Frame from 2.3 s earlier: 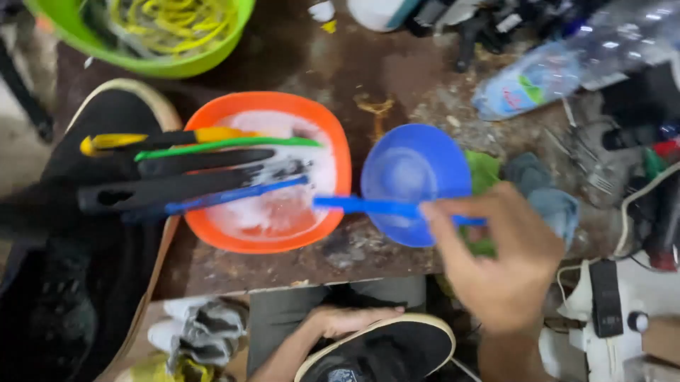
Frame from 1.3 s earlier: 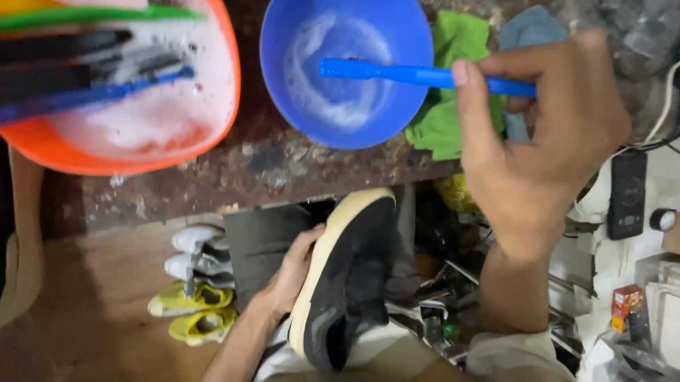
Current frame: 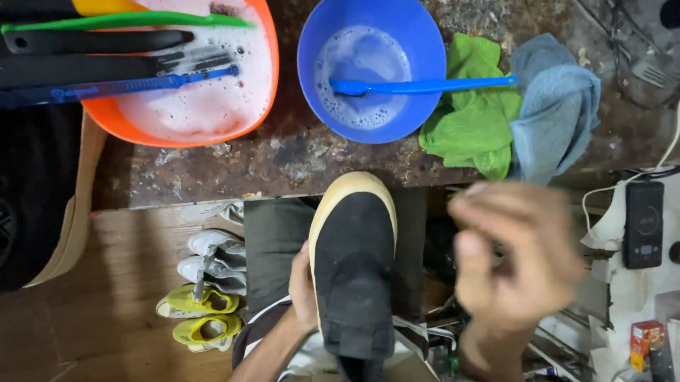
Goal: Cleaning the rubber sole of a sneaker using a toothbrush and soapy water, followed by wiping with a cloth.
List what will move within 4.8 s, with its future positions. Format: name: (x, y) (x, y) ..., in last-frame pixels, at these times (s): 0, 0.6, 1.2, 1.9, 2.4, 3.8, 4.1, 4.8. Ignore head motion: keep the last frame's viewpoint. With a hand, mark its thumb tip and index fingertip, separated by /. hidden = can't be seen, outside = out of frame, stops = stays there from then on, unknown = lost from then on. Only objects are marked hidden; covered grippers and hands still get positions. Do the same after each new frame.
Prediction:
blue toothbrush: (423, 86) (423, 86) (423, 86) (423, 86) (423, 86) (422, 87) (434, 84) (458, 101)
left hand: (310, 243)/(344, 233) (304, 238)/(344, 228) (300, 241)/(336, 229) (285, 293)/(297, 289) (354, 337)/(349, 329) (293, 308)/(366, 271) (323, 352)/(348, 279) (353, 328)/(372, 278)
right hand: (465, 231)/(460, 211) (392, 291)/(389, 265) (359, 334)/(379, 263) (360, 328)/(378, 262) (373, 304)/(380, 262) (429, 79)/(460, 87) (452, 56)/(477, 80) (475, 86)/(515, 95)

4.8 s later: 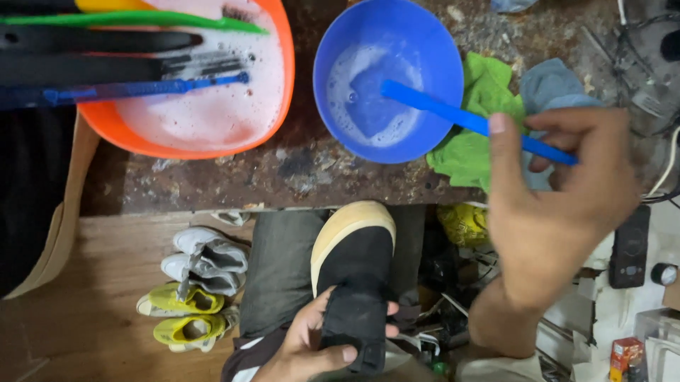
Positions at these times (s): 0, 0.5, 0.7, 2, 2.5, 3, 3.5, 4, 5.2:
blue toothbrush: (476, 122) (396, 290) (386, 305) (383, 310) (396, 289) (410, 281) (423, 274) (405, 299) (386, 322)
black sneaker with cream rubber sole: (354, 286) (353, 272) stops
left hand: (356, 349)/(373, 293) (333, 347)/(349, 287) (345, 355)/(361, 292) (324, 320)/(357, 287) (326, 312)/(360, 292) (325, 310)/(360, 292) (326, 307)/(355, 291) (322, 303)/(355, 295) (317, 297)/(356, 284)
right hand: (496, 109)/(538, 123) (397, 242)/(426, 274) (414, 255)/(423, 280) (429, 260)/(424, 288) (418, 272)/(420, 271) (424, 233)/(441, 260) (427, 219)/(459, 254) (416, 243)/(438, 268) (404, 270)/(413, 308)

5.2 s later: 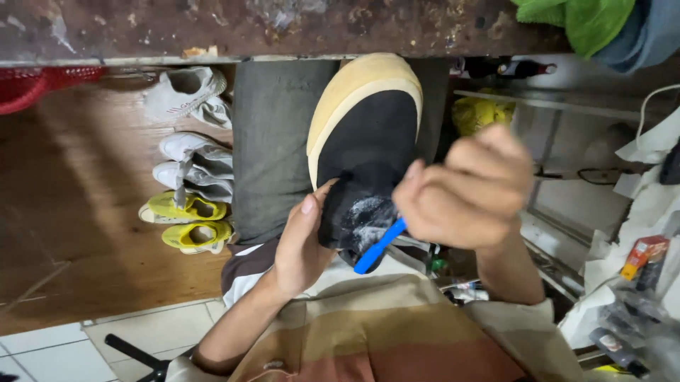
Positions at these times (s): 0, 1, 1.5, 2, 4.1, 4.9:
blue toothbrush: (402, 225) (406, 216) (429, 210) (434, 204) (455, 178) (447, 183)
left hand: (313, 195)/(363, 181) (331, 199)/(379, 185) (329, 199)/(374, 183) (321, 202)/(371, 176) (294, 225)/(364, 185) (291, 221)/(377, 186)
right hand: (431, 159)/(439, 207) (443, 132)/(443, 168) (479, 134)/(488, 183) (495, 139)/(492, 184) (503, 135)/(494, 187) (503, 137)/(493, 168)

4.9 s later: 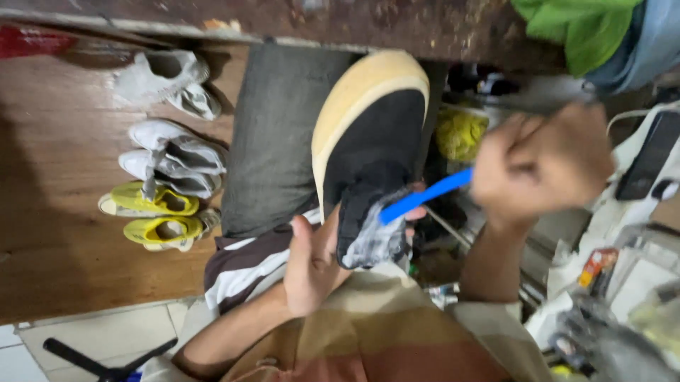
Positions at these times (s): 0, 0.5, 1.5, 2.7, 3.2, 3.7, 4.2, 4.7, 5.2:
blue toothbrush: (452, 183) (447, 164) (408, 202) (429, 192) (470, 131) (401, 227) (396, 225) (396, 208) (414, 195)
black sneaker with cream rubber sole: (370, 159) (367, 159) (366, 161) (368, 172) (362, 178) (376, 164) (366, 157) (366, 158) (357, 159)
left hand: (299, 213)/(384, 182) (317, 200)/(399, 193) (301, 224)/(350, 193) (377, 319)/(392, 208) (341, 255)/(390, 195) (325, 234)/(355, 194) (282, 245)/(357, 192) (371, 318)/(357, 188) (409, 316)/(385, 202)
right hand: (508, 141)/(497, 170) (499, 115)/(491, 138) (470, 146)/(472, 189) (492, 132)/(495, 183) (504, 101)/(502, 116) (451, 158)/(461, 205) (462, 151)/(460, 199) (467, 148)/(463, 185) (494, 150)/(483, 187)

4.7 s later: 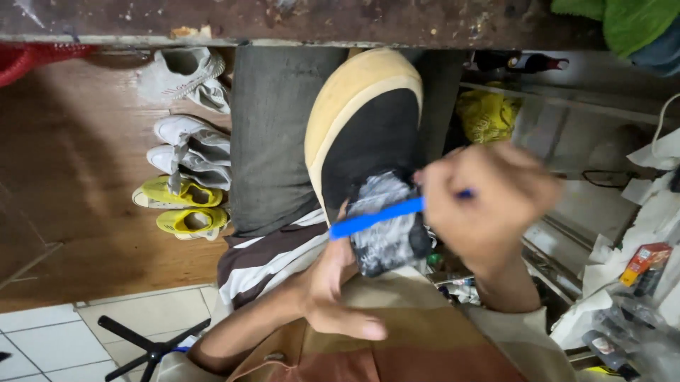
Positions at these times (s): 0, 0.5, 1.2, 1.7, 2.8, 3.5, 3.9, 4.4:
blue toothbrush: (403, 209) (423, 195) (427, 221) (441, 223) (425, 218) (442, 225) (425, 240) (407, 236)
left hand: (374, 329)/(360, 189) (419, 323)/(390, 203) (289, 250)/(375, 177) (291, 249)/(382, 176) (256, 249)/(348, 202) (261, 247)/(377, 169) (286, 257)/(378, 175) (300, 272)/(377, 180)
right hand: (483, 141)/(477, 184) (515, 143)/(500, 186) (498, 148)/(498, 193) (508, 160)/(509, 203) (489, 164)/(497, 207) (497, 169)/(504, 214) (501, 189)/(494, 227) (475, 179)/(476, 221)

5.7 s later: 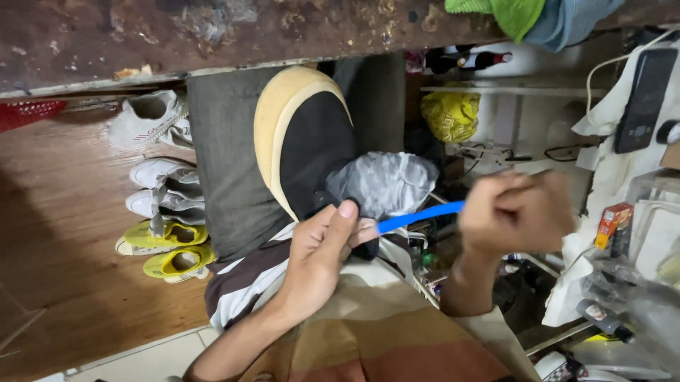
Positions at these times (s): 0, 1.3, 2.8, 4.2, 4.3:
blue toothbrush: (441, 210) (385, 208) (444, 227) (444, 191) (427, 208)
black sneaker with cream rubber sole: (317, 159) (292, 150) (331, 153) stops
left hand: (349, 207)/(333, 245) (330, 191)/(335, 212) (350, 212)/(324, 239) (343, 209)/(329, 233) (344, 209)/(330, 233)
right hand: (515, 174)/(489, 205) (411, 177)/(415, 220) (495, 169)/(486, 213) (483, 148)/(490, 191) (479, 136)/(484, 186)

